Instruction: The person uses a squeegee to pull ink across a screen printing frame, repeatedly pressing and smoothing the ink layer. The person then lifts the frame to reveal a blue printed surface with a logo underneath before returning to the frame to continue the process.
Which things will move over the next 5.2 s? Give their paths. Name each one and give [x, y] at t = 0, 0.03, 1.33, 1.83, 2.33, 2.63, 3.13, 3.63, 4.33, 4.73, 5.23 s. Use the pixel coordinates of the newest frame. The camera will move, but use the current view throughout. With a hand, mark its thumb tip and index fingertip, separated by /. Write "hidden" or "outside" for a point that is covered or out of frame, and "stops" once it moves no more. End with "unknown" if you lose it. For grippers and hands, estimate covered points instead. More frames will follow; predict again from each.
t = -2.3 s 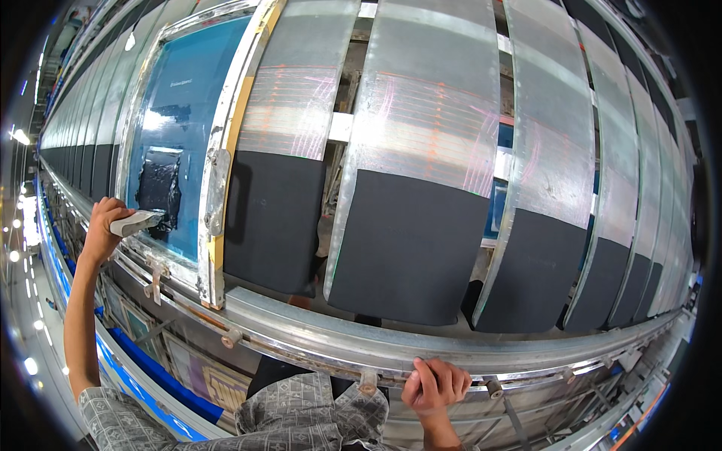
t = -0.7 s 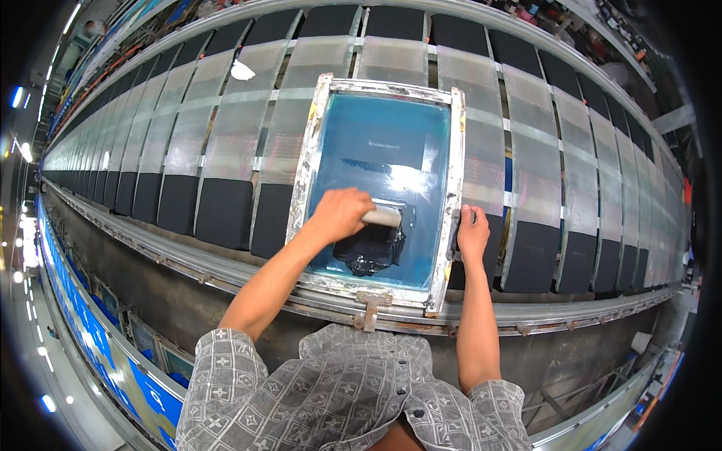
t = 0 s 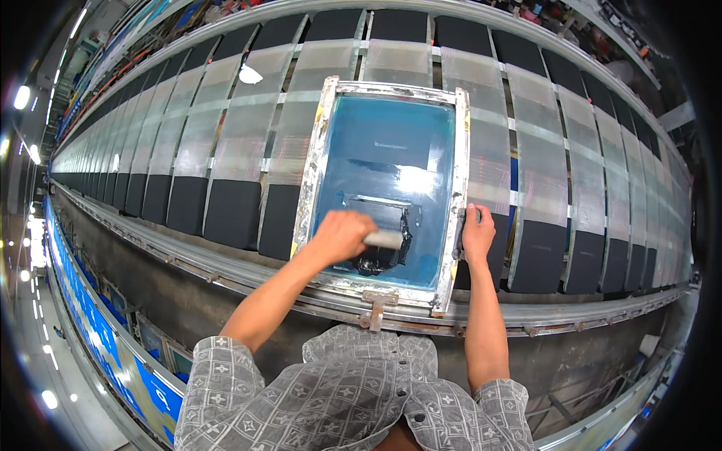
metal screen printing frame with blue mesh: [386, 186] [385, 186] [311, 175] [315, 176] [290, 166] [258, 168] [258, 171] [258, 169] [222, 164] [216, 168] [216, 170]
small metal squeegee: [378, 238] [380, 228] [304, 200] [301, 213] [271, 244] [238, 235] [246, 188] [240, 218] [202, 225] [200, 198] [200, 220]
left hand: [361, 243]/[372, 232] [363, 234]/[373, 225] [289, 207]/[300, 196] [288, 221]/[296, 209] [256, 255]/[266, 239] [228, 247]/[235, 231] [235, 194]/[241, 185] [229, 223]/[236, 213] [195, 235]/[200, 221] [192, 206]/[197, 196] [191, 222]/[198, 214]
right hand: [472, 205]/[473, 208] [472, 204]/[473, 207] [392, 191]/[396, 193] [394, 191]/[399, 193] [363, 177]/[368, 180] [320, 180]/[326, 182] [319, 183]/[326, 187] [321, 182]/[328, 184] [269, 175]/[275, 178] [258, 175]/[265, 177] [258, 177]/[266, 180]

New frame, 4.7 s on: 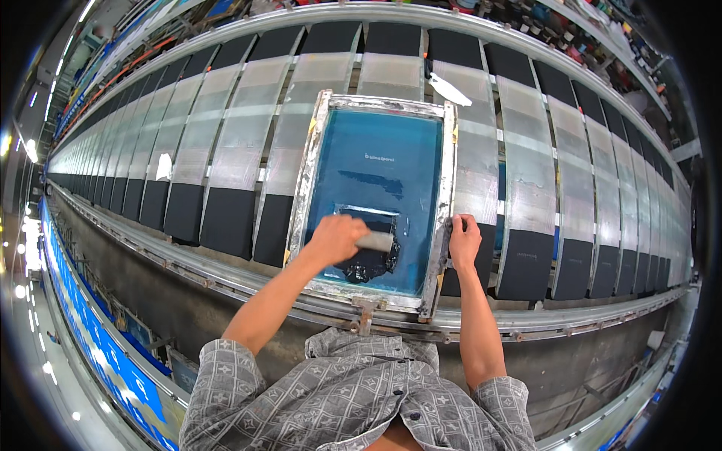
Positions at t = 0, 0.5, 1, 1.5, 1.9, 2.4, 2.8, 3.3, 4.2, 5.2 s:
metal screen printing frame with blue mesh: [376, 197] [374, 199] [373, 197] [304, 184] [309, 187] [309, 189] [307, 188] [244, 179] [251, 182] [200, 175]
small metal squeegee: [370, 239] [367, 267] [370, 234] [291, 257] [299, 212] [291, 259] [295, 225] [234, 242] [232, 244] [189, 232]
left hand: [353, 249]/[364, 235] [349, 270]/[362, 259] [353, 246]/[368, 230] [281, 268]/[289, 253] [285, 217]/[295, 208] [277, 260]/[287, 251] [281, 232]/[291, 221] [225, 252]/[231, 239] [222, 244]/[229, 237] [182, 235]/[187, 228]
right hand: [457, 216]/[457, 217] [457, 218]/[458, 220] [458, 212]/[458, 215] [390, 205]/[391, 208] [385, 205]/[389, 207] [386, 207]/[389, 209] [384, 202]/[388, 202] [314, 193]/[320, 195] [311, 194]/[318, 197] [249, 186]/[257, 188]

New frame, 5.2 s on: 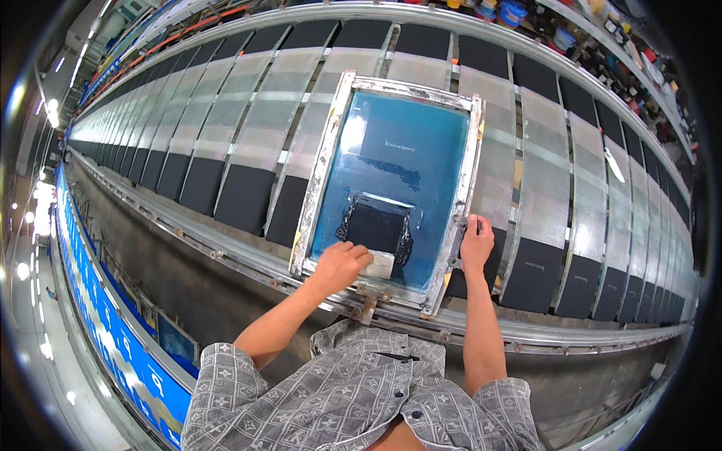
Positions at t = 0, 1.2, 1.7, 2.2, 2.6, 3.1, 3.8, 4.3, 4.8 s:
metal screen printing frame with blue mesh: [391, 186] [390, 188] [326, 172] [324, 174] [326, 175] [326, 173] [263, 161] [273, 164] [272, 163]
small metal squeegee: [371, 263] [383, 230] [306, 243] [313, 195] [303, 243] [302, 226] [245, 217] [252, 198] [254, 181]
left hand: [355, 266]/[368, 257] [367, 238]/[381, 226] [292, 250]/[305, 237] [300, 199]/[308, 191] [290, 238]/[301, 234] [290, 231]/[302, 219] [237, 218]/[243, 212] [242, 201]/[249, 196] [245, 187]/[251, 180]
right hand: [472, 216]/[471, 218] [471, 214]/[470, 217] [408, 199]/[409, 201] [398, 197]/[401, 199] [400, 199]/[403, 203] [402, 194]/[406, 198] [330, 179]/[337, 183] stops

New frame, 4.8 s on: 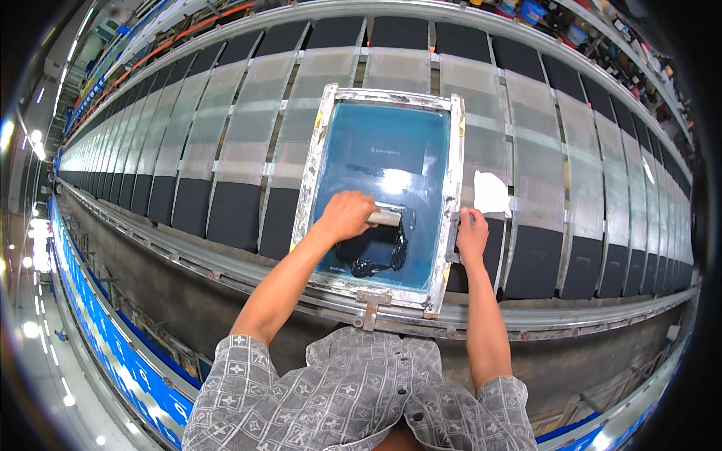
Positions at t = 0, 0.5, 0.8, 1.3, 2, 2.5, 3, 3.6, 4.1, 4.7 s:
metal screen printing frame with blue mesh: [381, 191] [312, 176] [307, 179] [309, 183] [300, 183] [256, 176] [256, 177] [256, 176] [259, 177] [223, 174]
small metal squeegee: [378, 218] [294, 254] [286, 252] [299, 217] [287, 251] [230, 228] [234, 233] [236, 217] [247, 204] [215, 223]
left hand: [366, 225]/[373, 217] [284, 264]/[295, 250] [277, 258]/[287, 245] [286, 223]/[296, 214] [273, 258]/[285, 241] [223, 231]/[232, 227] [231, 227]/[234, 226] [236, 224]/[229, 220] [238, 211]/[241, 202] [209, 232]/[211, 218]
right hand: [463, 210]/[462, 213] [394, 199]/[398, 200] [381, 195]/[385, 197] [384, 200]/[388, 203] [383, 191]/[387, 193] [316, 186]/[322, 189] [316, 188]/[323, 191] [316, 187]/[322, 190] [320, 189]/[326, 191] [286, 178]/[292, 181]

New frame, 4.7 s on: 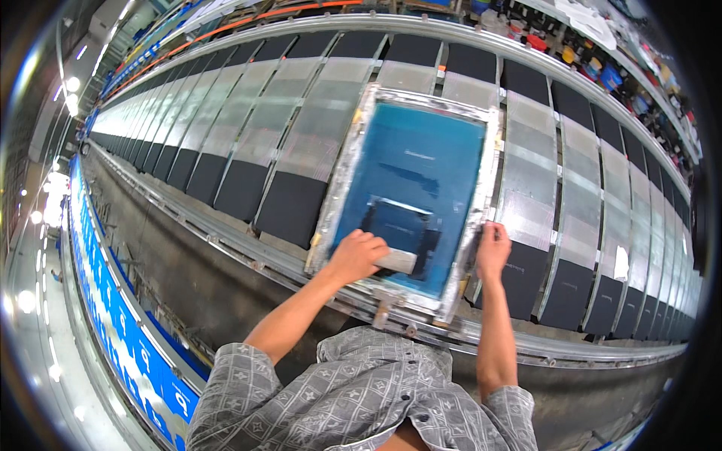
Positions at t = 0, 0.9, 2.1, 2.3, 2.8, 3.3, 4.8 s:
metal screen printing frame with blue mesh: [408, 198] [377, 192] [319, 179] [321, 176] [320, 175] [292, 163] [271, 164]
small metal squeegee: [391, 259] [359, 248] [295, 226] [306, 191] [302, 197] [272, 222] [257, 182]
left hand: [375, 268]/[388, 252] [343, 252]/[354, 243] [285, 231]/[293, 223] [295, 197]/[304, 190] [291, 203]/[299, 195] [261, 231]/[270, 217] [248, 189]/[254, 182]
right hand: [490, 223]/[488, 225] [452, 217]/[452, 221] [385, 200]/[389, 204] [385, 199]/[389, 204] [386, 196]/[390, 201] [361, 182]/[366, 186] [320, 180]/[328, 183]

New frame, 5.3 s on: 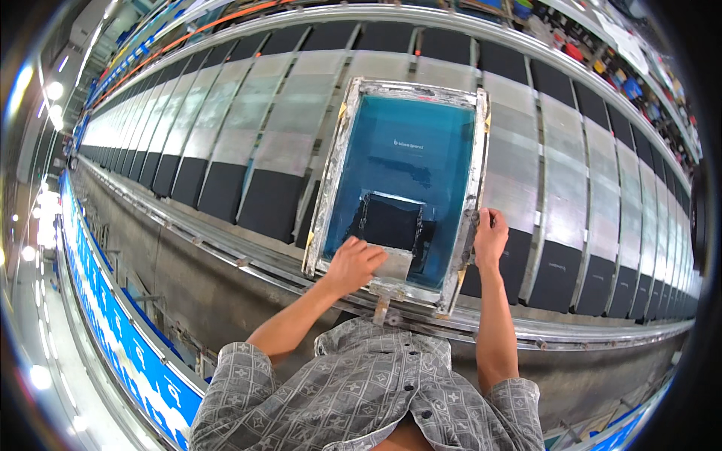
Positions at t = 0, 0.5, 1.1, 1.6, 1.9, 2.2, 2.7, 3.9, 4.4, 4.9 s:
metal screen printing frame with blue mesh: [402, 187] [357, 178] [352, 182] [352, 183] [336, 175] [290, 165] [295, 171] [243, 158] [253, 165] [251, 164]
small metal squeegee: [388, 262] [339, 244] [344, 208] [345, 202] [320, 245] [274, 228] [285, 185] [227, 216] [239, 178] [237, 175]
left hand: [368, 270]/[382, 255] [333, 254]/[339, 239] [333, 215]/[340, 205] [335, 211]/[342, 199] [306, 257]/[316, 242] [265, 240]/[273, 224] [275, 192]/[281, 183] [221, 225]/[226, 213] [233, 183]/[235, 178] [231, 182]/[235, 176]
right hand: [483, 209]/[482, 212] [436, 203]/[437, 206] [429, 203]/[432, 206] [430, 204]/[432, 207] [419, 191]/[422, 195] [363, 188]/[366, 191] [358, 189]/[364, 193] [300, 175]/[305, 178] stops

